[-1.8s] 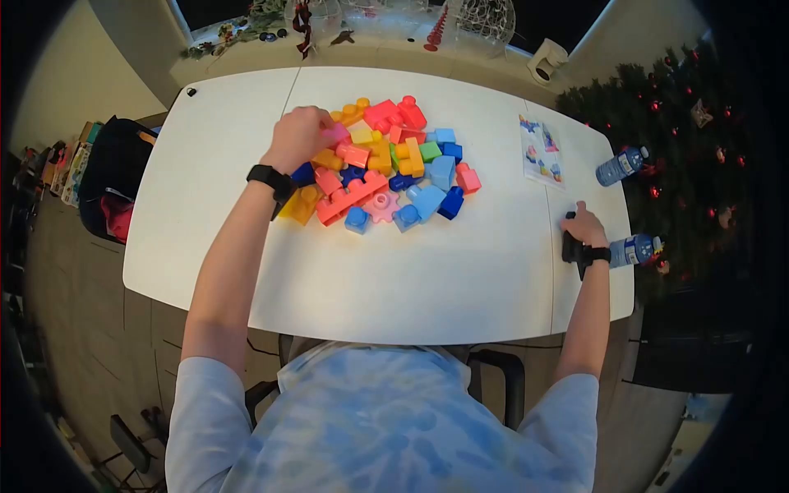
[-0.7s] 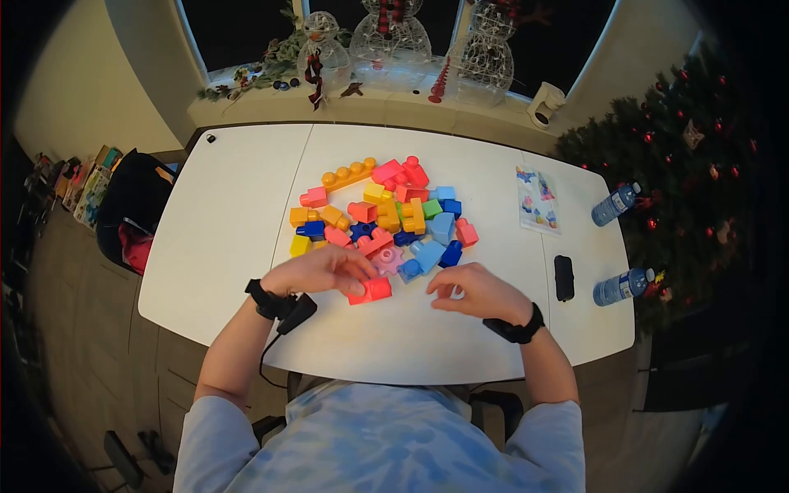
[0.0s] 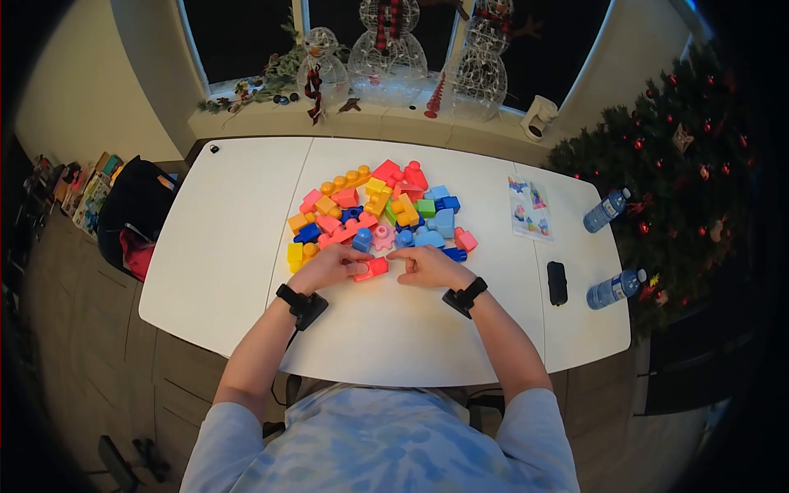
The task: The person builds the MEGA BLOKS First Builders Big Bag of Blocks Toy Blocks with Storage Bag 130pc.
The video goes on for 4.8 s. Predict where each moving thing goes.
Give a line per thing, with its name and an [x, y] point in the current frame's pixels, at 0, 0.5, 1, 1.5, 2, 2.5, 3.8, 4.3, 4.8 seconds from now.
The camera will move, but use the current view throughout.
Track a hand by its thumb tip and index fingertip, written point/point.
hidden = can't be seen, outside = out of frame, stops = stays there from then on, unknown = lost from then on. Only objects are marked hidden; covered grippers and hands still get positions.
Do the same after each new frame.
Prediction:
red two-stud block: [386, 171] [386, 171] [388, 174] [391, 150] [395, 278] [396, 277] [395, 284] stops
red sloped block: [415, 175] [415, 175] [415, 175] [415, 175] [415, 175] [415, 175] [419, 250] [425, 283] [420, 283]
left hand: [365, 268]/[370, 257] [373, 289]/[371, 258] [364, 283]/[366, 260] [362, 281]/[366, 258] [368, 289]/[368, 263] [376, 289]/[375, 268] stops
right hand: [402, 279]/[390, 257] [428, 167]/[432, 150] [401, 173]/[380, 161] [395, 164]/[396, 143] [402, 284]/[403, 282] [390, 286]/[396, 277] [424, 264]/[424, 242] [419, 292]/[421, 274] [409, 295]/[413, 275]

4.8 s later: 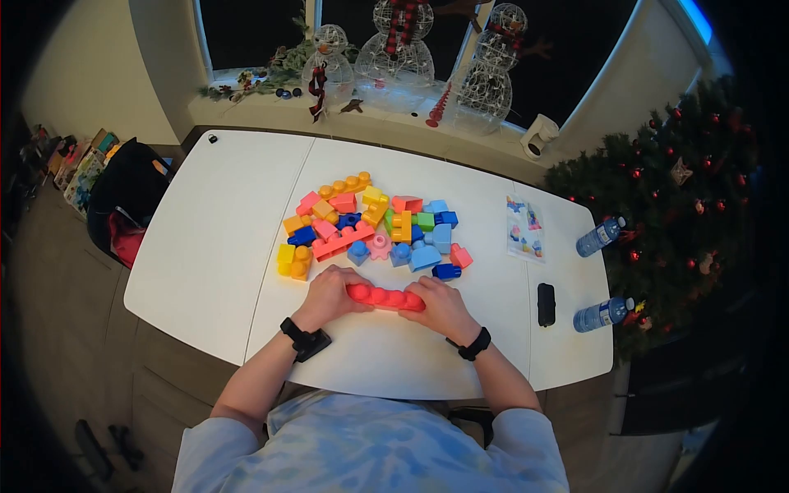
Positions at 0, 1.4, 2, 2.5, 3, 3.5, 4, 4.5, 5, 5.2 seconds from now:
long pink four-stud block: [343, 240] [348, 237] [347, 229] [405, 263] [391, 292] [389, 294] [388, 295] [388, 296] [383, 302] [381, 303]
long orange four-stud block: [345, 185] [345, 185] [345, 185] [345, 185] [345, 185] [345, 185] [345, 185] [346, 183] [363, 229] [370, 280]
left hand: [367, 306]/[369, 286] [320, 252]/[317, 237] [314, 229]/[314, 222] [364, 261]/[364, 257] [363, 299]/[369, 270] [365, 302]/[365, 277] [341, 213]/[337, 200] [326, 190]/[323, 178] [333, 232]/[337, 215] [341, 282]/[349, 265]
right hand: [402, 311]/[407, 292] [466, 282]/[471, 275] [463, 275]/[468, 266] [417, 274]/[416, 254] [408, 304]/[414, 285] [405, 305]/[411, 288] [404, 304]/[411, 287] [406, 308]/[408, 288] [406, 310]/[405, 291] [403, 313]/[402, 294]

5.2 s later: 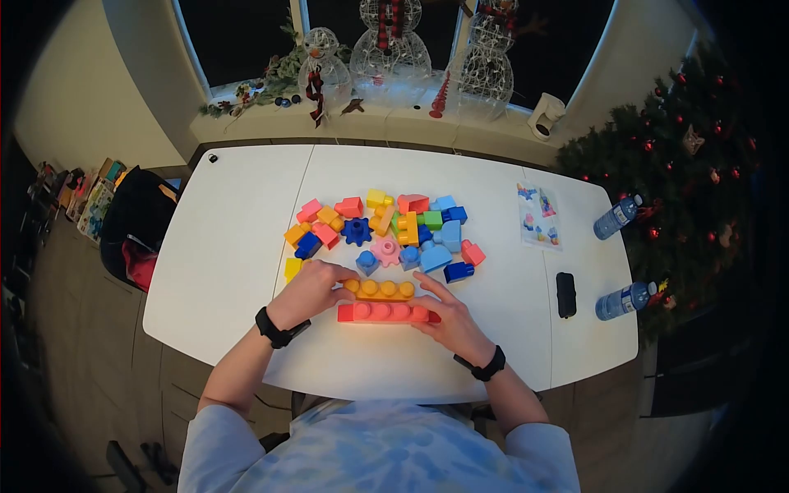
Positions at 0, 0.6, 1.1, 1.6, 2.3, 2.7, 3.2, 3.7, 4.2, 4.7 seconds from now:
small pink one-stud block: [309, 211] [309, 211] [309, 211] [312, 206] [354, 285] [363, 293] stops
small pink one-stud block: [325, 234] [325, 234] [325, 234] [325, 234] [325, 234] [325, 234] [325, 234] [325, 234] [338, 244] [386, 276]
left hand: [348, 294]/[354, 277] [361, 331]/[364, 286] [355, 318]/[363, 279] [316, 216]/[307, 199] [355, 297]/[358, 271] [367, 322]/[374, 279] [367, 317]/[369, 275] [363, 322]/[363, 285] stops
right hand: [414, 321]/[411, 302] [410, 321]/[410, 300] [410, 321]/[409, 295] [412, 321]/[409, 295] [412, 320]/[409, 293] [413, 320]/[409, 292] [420, 323]/[413, 295] [360, 208]/[361, 192] [332, 237]/[324, 225] [386, 286]/[383, 268]

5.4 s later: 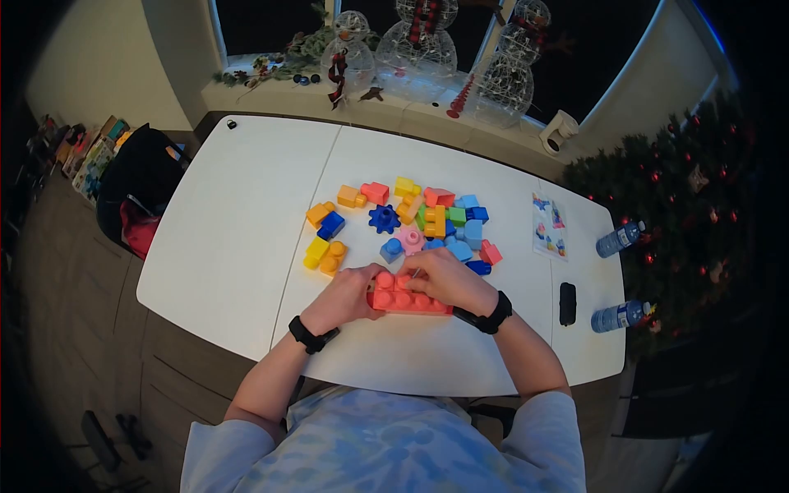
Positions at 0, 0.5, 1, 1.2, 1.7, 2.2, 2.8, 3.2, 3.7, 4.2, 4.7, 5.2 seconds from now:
small pink one-stud block: [375, 192] [375, 192] [366, 190] [374, 180] [426, 278] [422, 284] stops
small pink one-stud block: [491, 253] [491, 253] [491, 253] [491, 253] [491, 253] [491, 253] [491, 253] [490, 251] [447, 280] [440, 286] stops
orange two-stud block: [434, 221] [434, 221] [434, 221] [434, 221] [434, 221] [434, 221] [434, 221] [434, 221] [434, 221] [434, 221] [434, 221] [430, 255]
right hand: [407, 280]/[403, 272] [408, 260]/[405, 251] [368, 185]/[367, 178] [381, 183]/[372, 171] [426, 284]/[424, 268] [423, 281]/[421, 274] [460, 214]/[464, 209] [486, 256]/[490, 243] [447, 284]/[443, 264] [439, 284]/[432, 272] [441, 230]/[425, 198] [424, 278]/[423, 232]

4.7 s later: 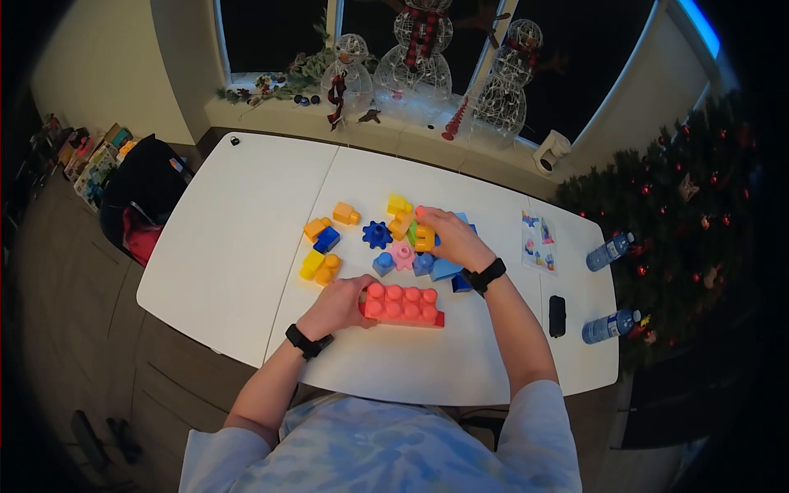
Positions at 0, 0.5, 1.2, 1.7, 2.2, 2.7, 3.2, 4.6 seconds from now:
orange two-stud block: [424, 237] [419, 266] [395, 300] stops
orange two-stud block: [401, 224] [401, 224] [401, 224] [399, 226] [404, 217] [413, 298] stops
small orange one-stud block: [346, 213] [346, 213] [346, 213] [346, 213] [346, 213] [346, 213] [346, 213] [380, 270]
left hand: [373, 320]/[376, 286] [373, 320]/[376, 286] [374, 319]/[375, 287] [375, 321]/[377, 286] [374, 319]/[376, 287] [375, 318]/[376, 287] [375, 318]/[376, 286] [379, 286]/[380, 258]
right hand: [431, 244]/[416, 214] [413, 287]/[412, 244] [389, 318]/[390, 281] [398, 221]/[405, 198] [396, 234]/[398, 195] [411, 315]/[412, 277] [406, 318]/[407, 278] [417, 321]/[424, 279]

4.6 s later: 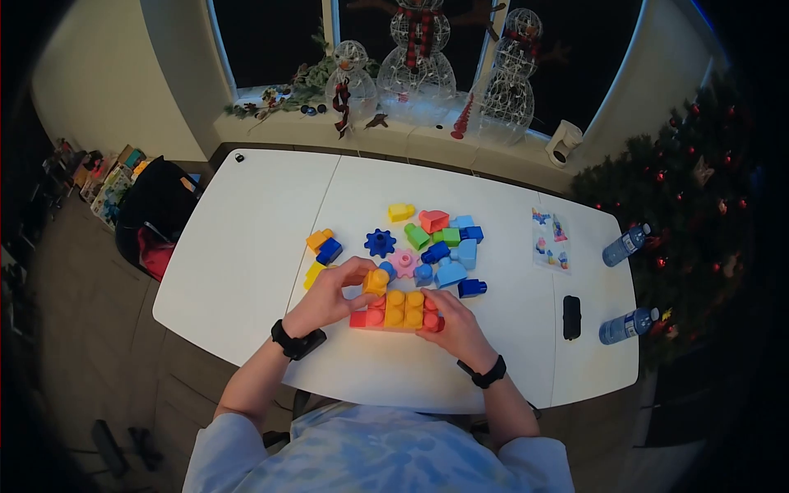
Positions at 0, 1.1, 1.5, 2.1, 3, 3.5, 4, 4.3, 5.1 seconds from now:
small orange one-stud block: [376, 281] [377, 296] stops
small orange one-stud block: [319, 239] [319, 239] [313, 227] [450, 277] [434, 296] [434, 298] [434, 298] [434, 298] hidden
orange two-stud block: [330, 281] [330, 281] [330, 281] [330, 281] [330, 281] [333, 273] [338, 265] [410, 291] [405, 298]
left hand: [376, 297]/[376, 269] [329, 237]/[332, 225] [316, 238]/[311, 222] [394, 322]/[397, 252] [385, 326]/[379, 289] [361, 314]/[358, 276] [335, 277]/[329, 259] [399, 300]/[406, 278] [396, 302]/[405, 283]
right hand: [418, 330]/[423, 288] [418, 332]/[425, 287] [423, 324]/[432, 271] [440, 289]/[450, 258] [432, 306]/[433, 282] [442, 304]/[449, 269] [442, 306]/[453, 271] [431, 304]/[435, 268] [420, 300]/[418, 284]

